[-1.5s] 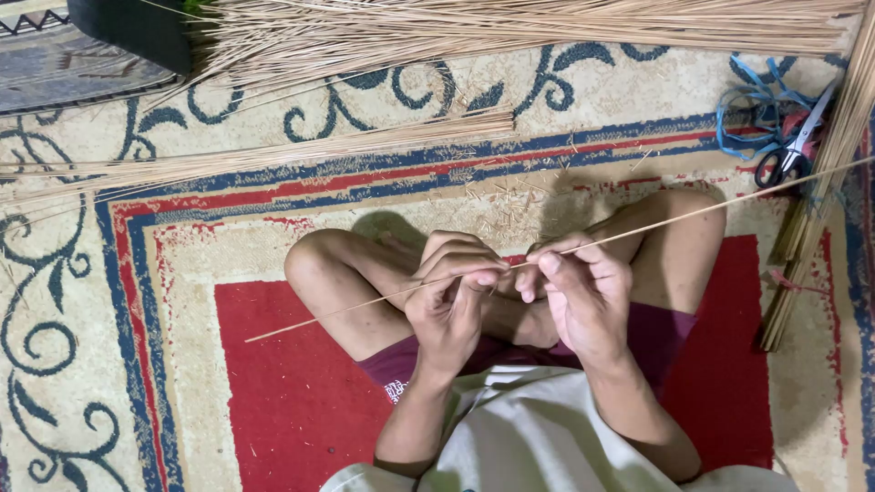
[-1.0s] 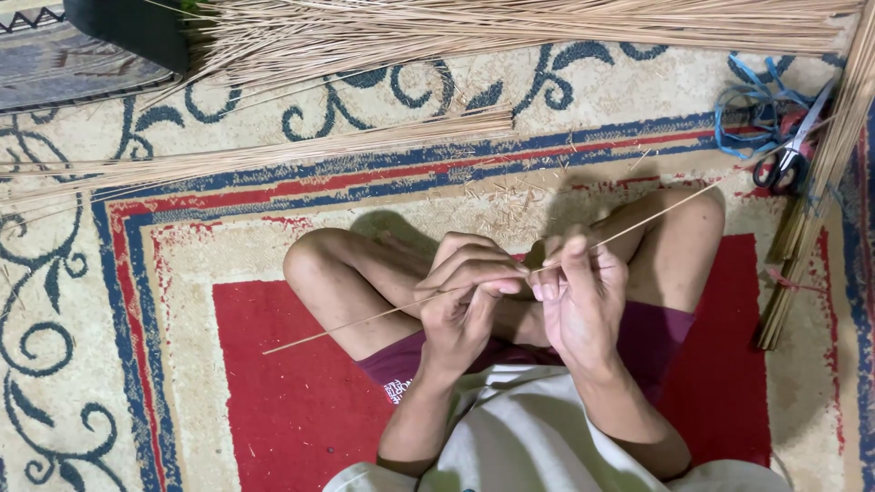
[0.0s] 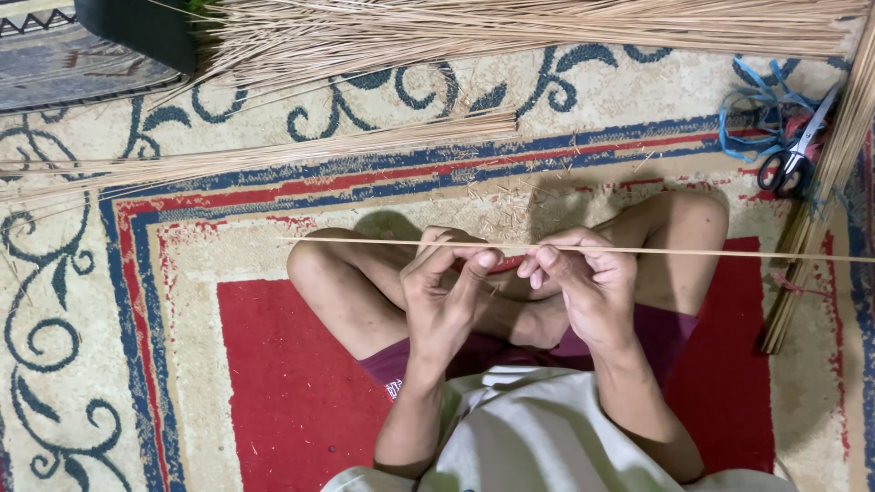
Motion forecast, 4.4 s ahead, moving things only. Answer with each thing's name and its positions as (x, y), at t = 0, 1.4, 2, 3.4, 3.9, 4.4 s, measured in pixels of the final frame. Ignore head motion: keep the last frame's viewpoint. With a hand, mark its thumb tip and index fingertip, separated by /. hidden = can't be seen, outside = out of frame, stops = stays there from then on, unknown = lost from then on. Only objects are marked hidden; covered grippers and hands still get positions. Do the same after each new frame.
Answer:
left hand: (494, 253)/(493, 258) (467, 260)/(480, 263) (456, 253)/(469, 251) (495, 261)/(505, 265) (498, 258)/(508, 262) (486, 257)/(494, 264)
right hand: (540, 248)/(528, 248) (519, 267)/(509, 271) (548, 232)/(519, 232) (543, 254)/(534, 248) (563, 240)/(533, 258) (545, 262)/(531, 248)

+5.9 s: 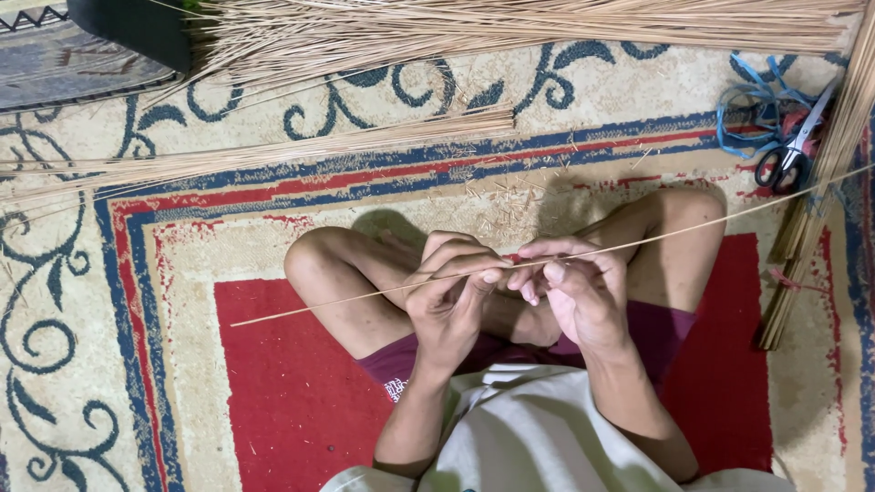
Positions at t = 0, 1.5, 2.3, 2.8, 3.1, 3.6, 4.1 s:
long thin tan stick: (552, 260) (555, 254) (551, 247) (557, 237) (558, 238) (554, 231) (540, 223)
left hand: (498, 267)/(507, 265) (487, 262)/(497, 261) (483, 253)/(492, 252) (498, 256)/(509, 252) (492, 250)/(507, 249) (496, 255)/(507, 249) (476, 244)/(490, 241)
right hand: (545, 268)/(523, 250) (513, 266)/(512, 266) (544, 242)/(518, 268) (533, 242)/(520, 250) (528, 242)/(522, 250) (528, 241)/(518, 245) (519, 249)/(516, 249)

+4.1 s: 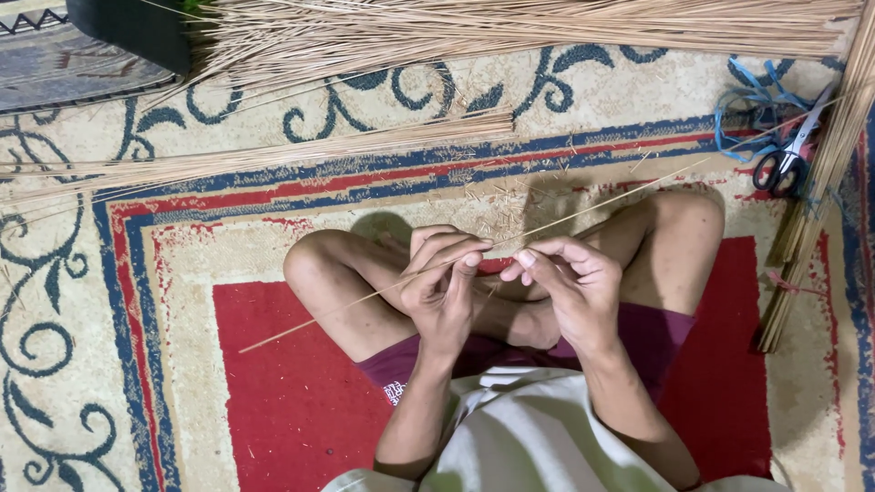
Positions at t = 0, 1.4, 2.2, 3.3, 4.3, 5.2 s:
long thin tan stick: (540, 228) (536, 254) (536, 248) (540, 256) (523, 260) (523, 257)
left hand: (476, 250)/(490, 246) (480, 269)/(497, 266) (467, 254)/(483, 260) (479, 266)/(493, 268) (458, 257)/(476, 267) (459, 256)/(474, 264)
right hand: (518, 254)/(515, 253) (521, 268)/(503, 279) (524, 250)/(518, 246) (525, 261)/(512, 262) (533, 257)/(509, 275) (504, 271)/(501, 264)

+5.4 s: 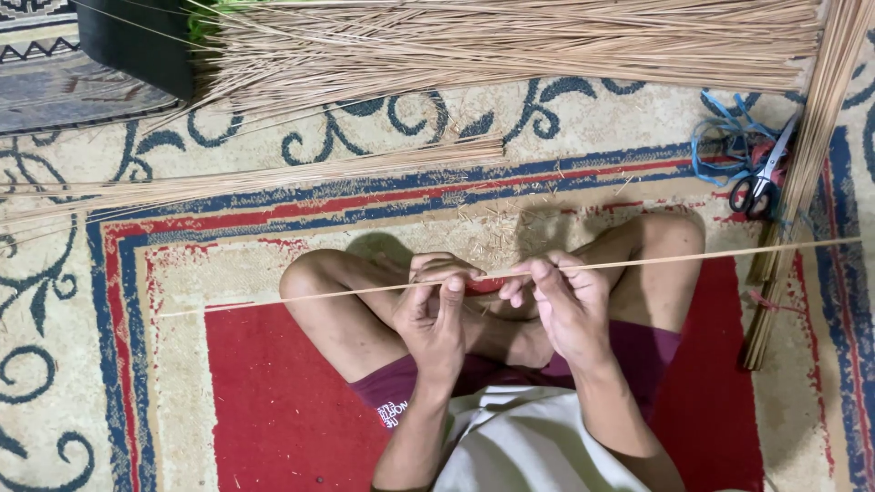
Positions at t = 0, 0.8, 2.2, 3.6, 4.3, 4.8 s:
long thin tan stick: (517, 273) (520, 274) (499, 276) (498, 282) (495, 281) (490, 276)
left hand: (459, 271)/(473, 277) (463, 274)/(472, 278) (482, 269)/(498, 273) (460, 278)/(483, 283) (469, 276)/(487, 279) (466, 271)/(484, 274)
right hand: (535, 263)/(510, 268) (524, 281)/(519, 267) (558, 259)/(537, 239) (526, 283)/(521, 273) (529, 274)/(514, 281) (509, 281)/(506, 273)

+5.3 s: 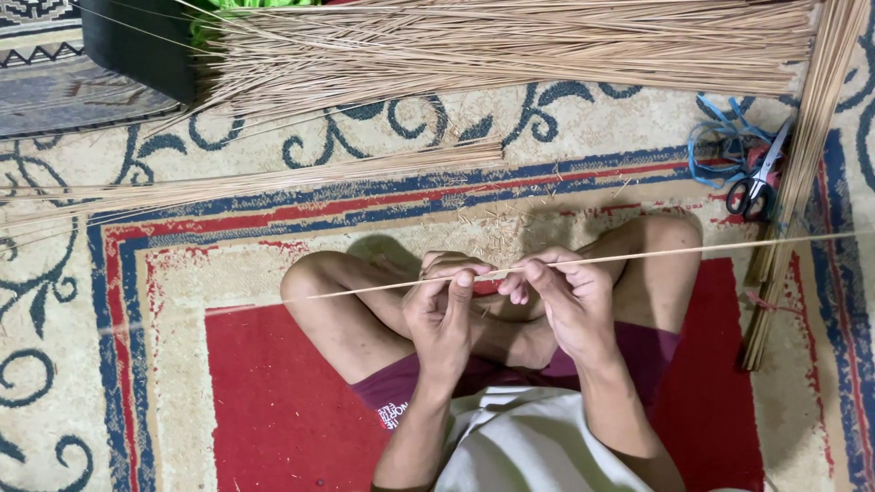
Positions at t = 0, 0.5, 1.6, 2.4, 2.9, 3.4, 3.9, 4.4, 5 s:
left hand: (469, 266)/(487, 272) (479, 276)/(500, 279) (474, 275)/(486, 283) (458, 282)/(473, 285) (473, 285)/(484, 285) (461, 282)/(474, 284) (491, 275)/(495, 279) (468, 271)/(479, 279) (470, 278)/(479, 282)
right hand: (526, 264)/(509, 265) (530, 268)/(518, 276) (528, 286)/(510, 277) (534, 284)/(528, 290) (511, 270)/(497, 272) (505, 290)/(498, 270) (526, 267)/(508, 279) (511, 291)/(501, 270) (528, 274)/(504, 278)

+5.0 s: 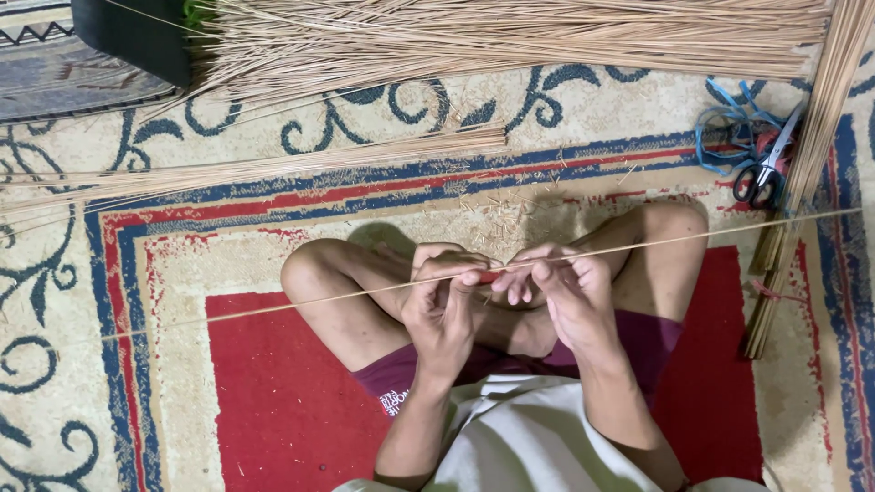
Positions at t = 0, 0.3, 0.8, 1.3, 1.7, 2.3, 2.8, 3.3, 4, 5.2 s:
long thin tan stick: (481, 271) (484, 271) (480, 268) (472, 265) (476, 267) (464, 261) (476, 264) (461, 266) (475, 264) (482, 258)
left hand: (471, 266)/(480, 270) (470, 267)/(482, 268) (466, 259)/(475, 265) (459, 257)/(471, 261) (484, 258)/(486, 260) (459, 253)/(463, 248) (480, 258)/(484, 255) (473, 257)/(477, 252) (466, 258)/(475, 262) (469, 253)/(481, 254)
right hand: (531, 262)/(506, 266) (507, 280)/(502, 277) (530, 264)/(521, 258) (580, 244)/(543, 248) (544, 261)/(538, 243) (573, 246)/(548, 247) (535, 273)/(523, 256) (556, 250)/(533, 249) (534, 265)/(529, 259) (547, 259)/(535, 249)

